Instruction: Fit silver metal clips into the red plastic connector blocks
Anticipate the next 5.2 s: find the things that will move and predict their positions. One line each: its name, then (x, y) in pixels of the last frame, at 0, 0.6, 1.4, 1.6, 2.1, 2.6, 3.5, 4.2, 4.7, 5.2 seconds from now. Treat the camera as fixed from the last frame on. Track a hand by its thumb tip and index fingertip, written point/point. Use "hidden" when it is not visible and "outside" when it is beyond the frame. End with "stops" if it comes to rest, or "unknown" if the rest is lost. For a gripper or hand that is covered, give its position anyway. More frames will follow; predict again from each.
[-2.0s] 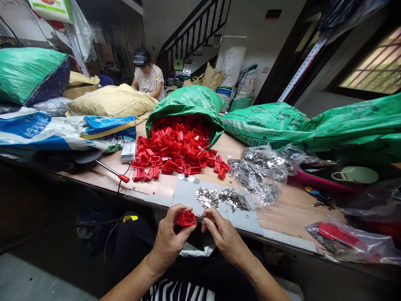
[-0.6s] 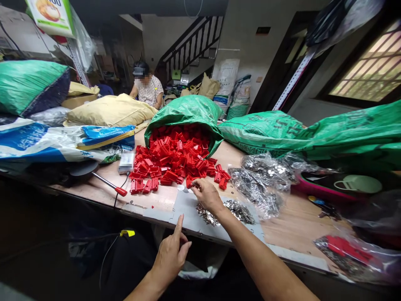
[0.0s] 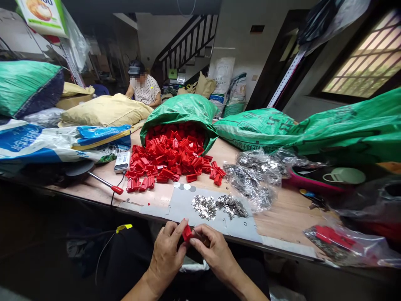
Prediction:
red plastic connector block: (187, 233) (184, 229) (188, 220) (185, 218) (186, 219) (188, 224) (191, 234) (193, 248) (190, 250) (177, 230)
small yellow-handled screwdriver: hidden hidden hidden hidden (211, 216) (204, 222) (211, 228) (208, 236) (204, 241) hidden
silver metal clip: hidden hidden hidden (232, 214) (200, 217) (196, 222) hidden hidden hidden hidden
left hand: (183, 239)/(187, 220) (185, 233)/(181, 221) (191, 224)/(188, 215) (189, 220)/(185, 213) (190, 222)/(187, 214) (191, 227)/(191, 216) (194, 237)/(194, 225) (198, 253)/(198, 239) (194, 259)/(192, 241) (179, 232)/(178, 213)
right hand: (192, 238)/(191, 239) (234, 222)/(233, 220) (240, 217)/(236, 212) (232, 216)/(230, 212) (202, 217)/(200, 217) (199, 222)/(196, 224) (199, 228)/(202, 226) (200, 245)/(203, 236) (199, 252)/(198, 242) (195, 199)/(194, 199)

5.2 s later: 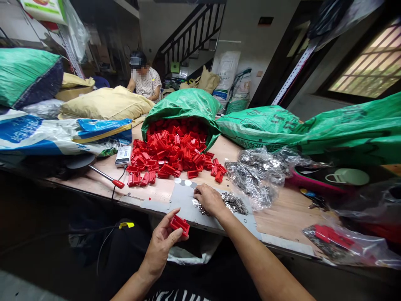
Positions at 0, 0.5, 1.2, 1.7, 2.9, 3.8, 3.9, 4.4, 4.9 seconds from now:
red plastic connector block: (180, 226) (180, 222) (184, 218) (186, 221) (184, 213) (179, 214) (181, 217) (186, 226) (182, 241)
left hand: (181, 227)/(179, 209) (180, 221)/(178, 205) (185, 219)/(183, 201) (187, 222)/(185, 207) (186, 220)/(190, 206) (186, 219)/(184, 207) (185, 214)/(182, 213) (182, 217)/(187, 220) (189, 235)/(184, 239)
right hand: (196, 195)/(195, 195) (200, 193)/(197, 193) (192, 223)/(190, 227) (195, 228)/(194, 220) (196, 220)/(191, 219) (203, 221)/(197, 218) (201, 224)/(195, 216) (194, 230)/(185, 221) (200, 207)/(195, 206)

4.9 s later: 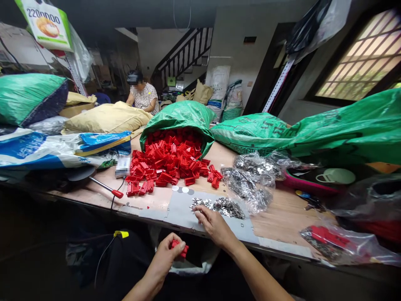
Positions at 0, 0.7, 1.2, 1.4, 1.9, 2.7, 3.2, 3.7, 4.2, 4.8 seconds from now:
red plastic connector block: (180, 248) (182, 245) (184, 242) (187, 245) (185, 241) (189, 235) (189, 240) (188, 241) (191, 244) (194, 242)
small yellow-handled screwdriver: hidden hidden (201, 248) (202, 245) (206, 239) (210, 229) (209, 229) (206, 228) (210, 233) (210, 235)
left hand: (187, 242)/(182, 247) (186, 249)/(187, 241) (188, 246)/(185, 229) (189, 244)/(188, 233) (186, 240)/(184, 227) (189, 234)/(188, 218) (186, 233)/(195, 230) (186, 233)/(196, 228) (189, 233)/(198, 227) (197, 250)/(198, 233)
right hand: (196, 213)/(192, 213) (189, 191)/(183, 183) (190, 254)/(183, 255) (216, 229)/(211, 226) (234, 216)/(231, 216) (204, 230)/(202, 229) (201, 235)/(195, 236) (202, 230)/(196, 230) (197, 235)/(203, 236) (200, 236)/(207, 240)

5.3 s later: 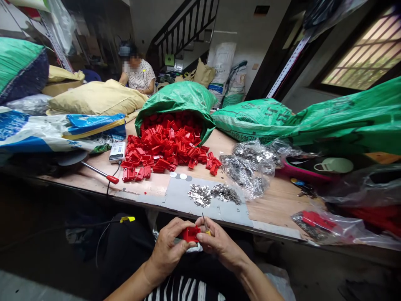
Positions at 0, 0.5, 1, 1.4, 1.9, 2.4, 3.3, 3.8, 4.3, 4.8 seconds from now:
red plastic connector block: (191, 235) (187, 225) (185, 222) (185, 215) (187, 213) (181, 208) (181, 205) (181, 205) (177, 208) (181, 214)
small yellow-handled screwdriver: (207, 228) (208, 221) (209, 215) (210, 210) (203, 211) (197, 213) (191, 211) (190, 210) (195, 214) (191, 217)
silver metal clip: hidden hidden (207, 203) (199, 210) (192, 219) hidden hidden hidden hidden hidden
left hand: (195, 241)/(197, 227) (188, 227)/(190, 213) (186, 222)/(185, 206) (185, 213)/(185, 202) (187, 213)/(187, 199) (187, 214)/(185, 202) (184, 210)/(187, 199) (184, 211)/(188, 200) (178, 203)/(178, 204) (177, 206)/(183, 207)
right hand: (199, 234)/(198, 227) (208, 209)/(208, 206) (210, 202)/(210, 205) (200, 210)/(200, 211) (194, 220)/(191, 225) (199, 211)/(191, 202) (194, 211)/(188, 210) (192, 211)/(187, 212) (195, 214)/(189, 204) (189, 218)/(182, 208)

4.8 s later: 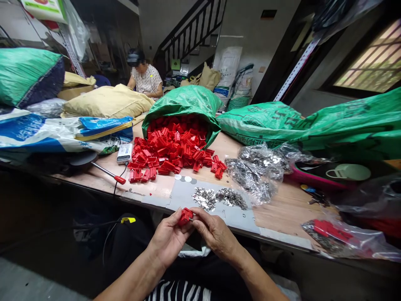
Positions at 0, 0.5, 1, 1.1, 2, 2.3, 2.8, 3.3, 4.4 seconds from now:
red plastic connector block: (185, 217) (187, 225) hidden hidden hidden hidden hidden hidden hidden
red plastic connector block: (219, 174) (219, 174) (219, 174) (219, 172) (194, 234) (197, 233) (193, 221) (194, 219) (194, 228)
small yellow-handled screwdriver: (195, 220) hidden hidden hidden hidden hidden hidden (239, 205) (214, 223)
silver metal clip: hidden hidden hidden hidden hidden hidden (228, 200) (227, 201) (201, 222)
left hand: (182, 209)/(187, 210) (186, 218)/(184, 225) unknown
right hand: (194, 221)/(187, 211) (201, 207)/(195, 209) (216, 183)/(213, 177) (217, 182)/(213, 177) (230, 213)/(226, 210) (229, 204)/(226, 203) (231, 200)/(230, 200) (228, 203)/(227, 203) (201, 222)/(205, 223)

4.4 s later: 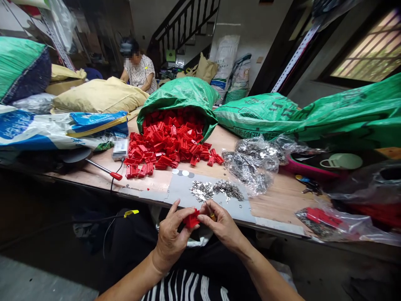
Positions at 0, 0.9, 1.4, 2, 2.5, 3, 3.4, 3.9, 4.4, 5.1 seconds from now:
red plastic connector block: (192, 220) (189, 225) (179, 212) (177, 208) (182, 213) (183, 211) (187, 214) (179, 200) (180, 197) (181, 196)
small yellow-handled screwdriver: (211, 214) (205, 221) (205, 207) (204, 194) (199, 206) (201, 206) (201, 210) (195, 201) (189, 203) (189, 203)
silver metal clip: hidden hidden hidden (195, 193) (189, 207) (192, 206) hidden hidden hidden hidden
left hand: (193, 222)/(197, 210) (193, 232)/(191, 217) (185, 217)/(181, 206) (184, 212)/(180, 201) (187, 216)/(187, 205) (189, 216)/(187, 201) (192, 219)/(192, 204) (182, 205)/(185, 194) stops
right hand: (199, 214)/(203, 215) (199, 223)/(201, 221) (197, 193)/(197, 193) (197, 193)/(198, 195) (188, 206)/(191, 205) (195, 206)/(195, 207) (194, 211)/(197, 211) (196, 203)/(191, 202) (193, 204)/(188, 203) (192, 203)/(188, 206)

